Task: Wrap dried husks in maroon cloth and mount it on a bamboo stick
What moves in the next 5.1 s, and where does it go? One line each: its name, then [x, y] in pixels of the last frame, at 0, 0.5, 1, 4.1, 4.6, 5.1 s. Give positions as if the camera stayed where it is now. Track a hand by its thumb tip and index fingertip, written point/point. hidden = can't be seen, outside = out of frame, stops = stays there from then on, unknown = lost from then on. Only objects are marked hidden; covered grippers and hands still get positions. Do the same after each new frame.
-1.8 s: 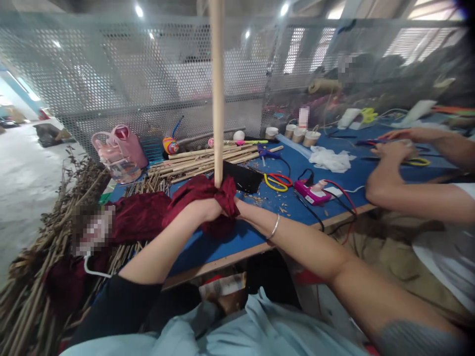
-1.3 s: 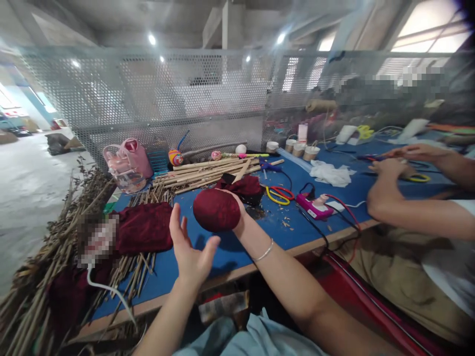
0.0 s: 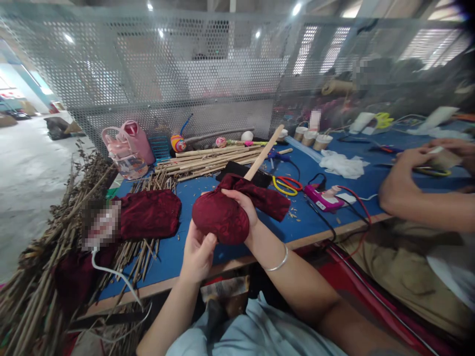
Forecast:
maroon cloth bundle on bamboo stick: [226, 210] [228, 206] [239, 208] [230, 195] [231, 223] [239, 200]
left hand: [212, 233]/[205, 207] [218, 238]/[193, 200] [211, 223]/[207, 206] [182, 216]/[183, 209] [193, 194]/[203, 196] [235, 220]/[240, 210]
right hand: [222, 191]/[206, 201] [225, 190]/[211, 197] [219, 205]/[214, 207] [226, 196]/[228, 191] unknown

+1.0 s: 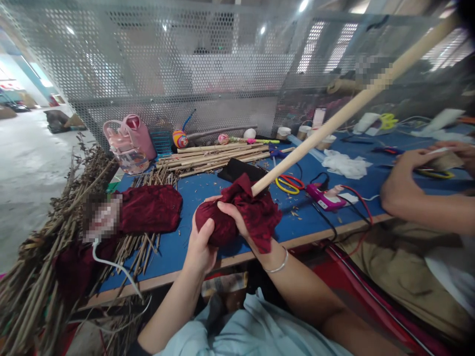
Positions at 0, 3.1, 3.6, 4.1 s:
maroon cloth bundle on bamboo stick: [241, 205] [231, 192] [232, 219] [241, 196]
left hand: [213, 218]/[208, 202] [183, 212]/[184, 205] [195, 189]/[204, 192] [237, 216]/[241, 207]
right hand: [221, 201]/[215, 203] [228, 193]/[230, 188] unknown

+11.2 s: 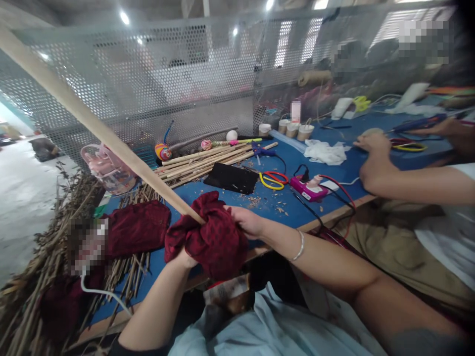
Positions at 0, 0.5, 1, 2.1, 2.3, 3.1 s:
maroon cloth bundle on bamboo stick: [208, 232] [209, 235] [207, 203] [208, 216] [207, 212] [216, 208]
right hand: [218, 225]/[210, 222] [214, 266]/[209, 257] [197, 210]/[194, 208] [203, 199]/[199, 200] [203, 195]/[200, 197] [197, 214]/[191, 213]

